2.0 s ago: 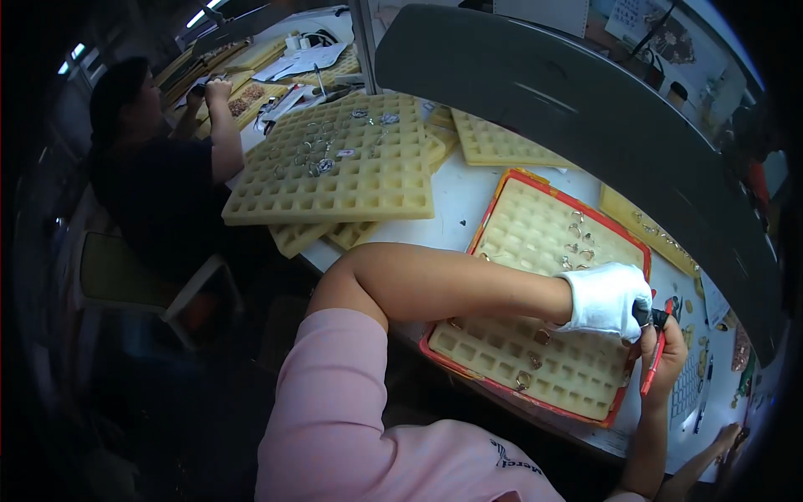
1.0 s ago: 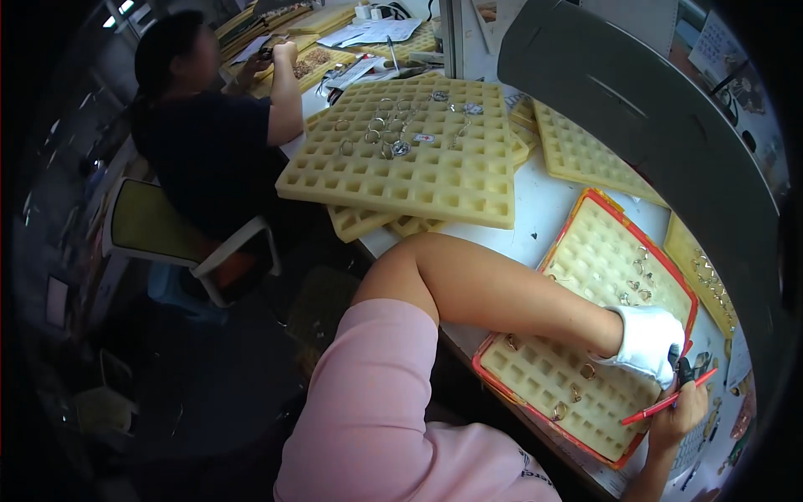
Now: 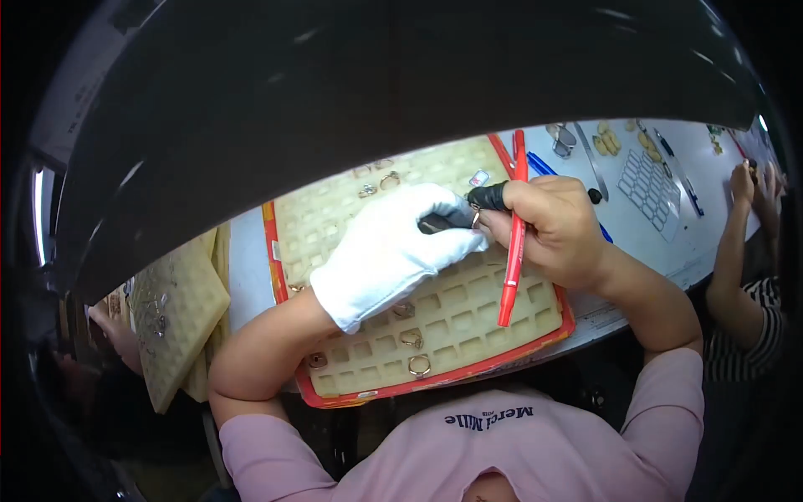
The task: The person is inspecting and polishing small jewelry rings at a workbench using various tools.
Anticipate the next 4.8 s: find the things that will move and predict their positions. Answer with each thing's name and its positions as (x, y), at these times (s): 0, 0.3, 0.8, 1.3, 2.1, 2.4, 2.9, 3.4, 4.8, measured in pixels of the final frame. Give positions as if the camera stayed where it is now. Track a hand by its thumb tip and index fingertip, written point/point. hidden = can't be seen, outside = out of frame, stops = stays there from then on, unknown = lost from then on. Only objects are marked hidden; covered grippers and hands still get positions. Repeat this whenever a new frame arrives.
red marker pen: (516, 232) (520, 244) (522, 239) (537, 243) (535, 231) (541, 237) (534, 239) (540, 223) (495, 270)
gold ring: (476, 217) (471, 221) (477, 226) (476, 225) (481, 219) (477, 223) (473, 229) (469, 222) (432, 241)
left hand: (478, 239)/(465, 223) (476, 242)/(466, 224) (477, 250)/(463, 230) (461, 242)/(461, 225) (461, 238)/(463, 207) (466, 239)/(463, 221) (463, 244)/(465, 227) (471, 250)/(461, 227) (424, 262)/(428, 245)
right hand: (490, 218)/(510, 221) (487, 224)/(499, 223) (487, 229)/(500, 228) (485, 228)/(491, 249) (484, 243)/(495, 229) (492, 233)/(507, 219) (502, 237)/(501, 219) (516, 220)/(535, 214) (592, 145)/(588, 136)

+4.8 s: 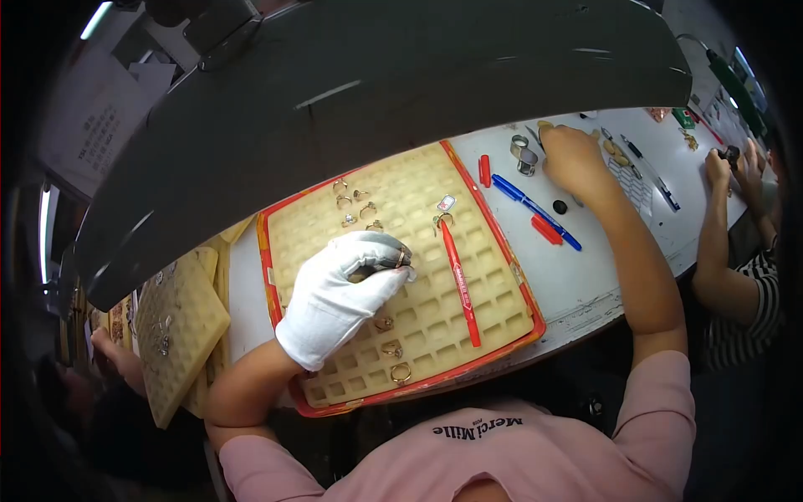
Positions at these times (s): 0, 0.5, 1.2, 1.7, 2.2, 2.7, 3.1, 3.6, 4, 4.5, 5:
gold ring: (401, 259) (401, 259) (401, 257) (402, 262) (399, 271) (402, 273) (402, 274) (403, 275) (402, 277) (404, 284) (407, 287)
steel scalpel: (537, 141) (561, 162) (516, 211) (517, 261) (516, 296) (511, 304) (510, 302) (508, 300) (509, 305) (508, 314) (509, 317)
left hand: (396, 277)/(398, 263) (393, 275)/(395, 264) (396, 277)/(396, 263) (395, 273)/(400, 258) (394, 278)/(401, 267) (400, 284)/(404, 269) (401, 283)/(402, 269) (400, 284)/(401, 272) (395, 283)/(400, 271) (399, 291)/(401, 281) (399, 297)/(400, 286)
right hand: (554, 158)/(550, 150) (544, 128)/(545, 105) (506, 186)/(481, 216) (469, 292)/(453, 263) (451, 303)/(442, 284) (438, 311)/(443, 285) (441, 307)/(440, 281) (440, 305)/(440, 280) (439, 305)/(440, 283) (435, 306)/(434, 293) (438, 307)/(439, 294)

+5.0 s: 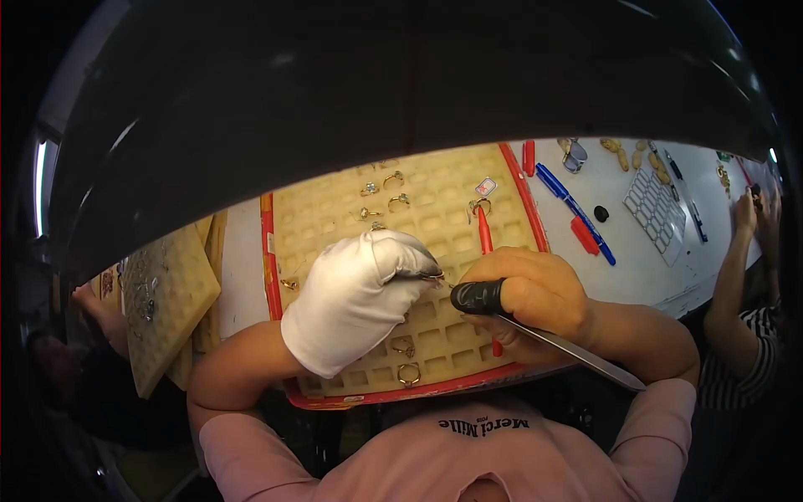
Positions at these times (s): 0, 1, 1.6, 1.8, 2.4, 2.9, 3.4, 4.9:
steel scalpel: (546, 335) (550, 330) (533, 350) (530, 352) (541, 347) (530, 359) (537, 336) (516, 372)
right hand: (468, 310)/(473, 297) (473, 310)/(477, 295) (474, 319)/(486, 311) (476, 325)/(484, 315) (475, 316)/(481, 305) (478, 328)/(479, 315) (471, 307)/(469, 293) (468, 333)/(467, 310)

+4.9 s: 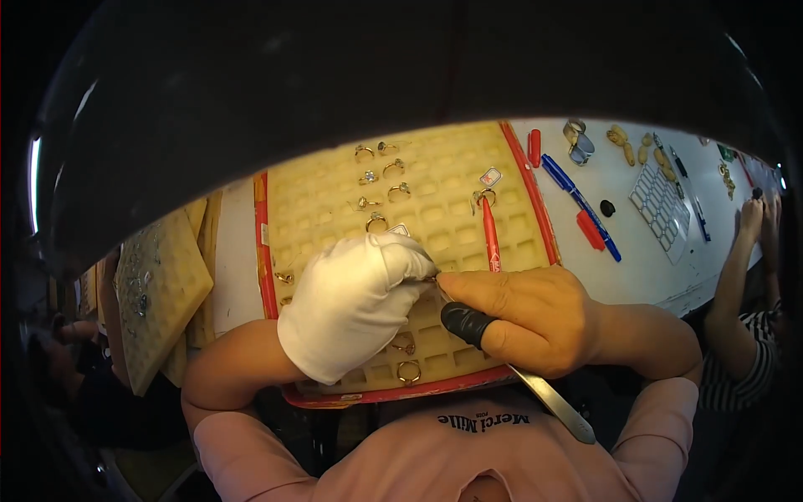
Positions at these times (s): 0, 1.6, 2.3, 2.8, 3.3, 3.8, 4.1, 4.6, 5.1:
gold ring: (430, 279) (432, 277) (434, 279) (435, 279) (434, 279) (434, 280) (435, 280) (433, 283) (427, 261)
steel scalpel: (521, 371) (527, 367) (533, 367) (528, 372) (532, 369) (536, 366) (539, 362) (526, 380) (566, 313)
left hand: (414, 287)/(425, 275) (413, 284)/(422, 272) (420, 289)/(429, 275) (420, 292)/(425, 278) (424, 287)/(430, 276) (420, 289)/(427, 277) (421, 290)/(425, 278) (420, 292)/(429, 278) (426, 273)/(426, 260)
right hand: (471, 330)/(471, 307) (478, 325)/(482, 307) (486, 334)/(479, 311) (481, 332)/(488, 316) (487, 332)/(481, 312) (487, 331)/(481, 311) (493, 325)/(484, 308) (481, 338)/(488, 321) (509, 310)/(499, 278)

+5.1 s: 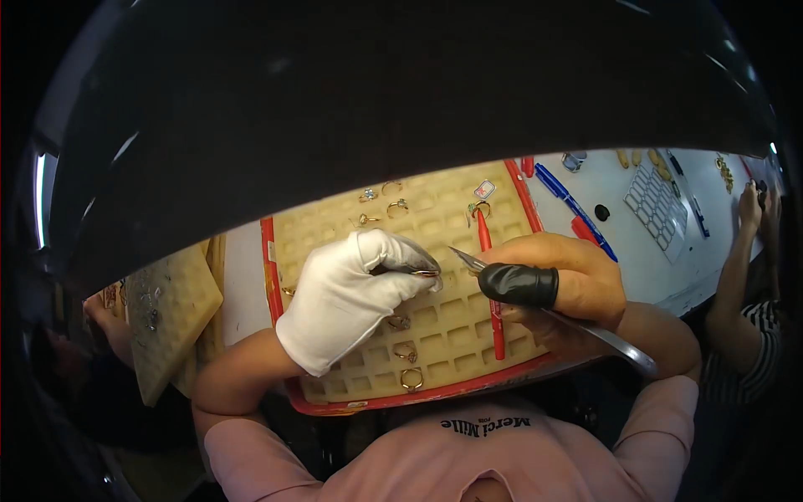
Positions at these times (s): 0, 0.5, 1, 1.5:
steel scalpel: (558, 316) (542, 331) (543, 324) (543, 322)
right hand: (504, 315)/(491, 286) (489, 313)/(479, 303) (481, 311)/(477, 300) (485, 313)/(472, 297)

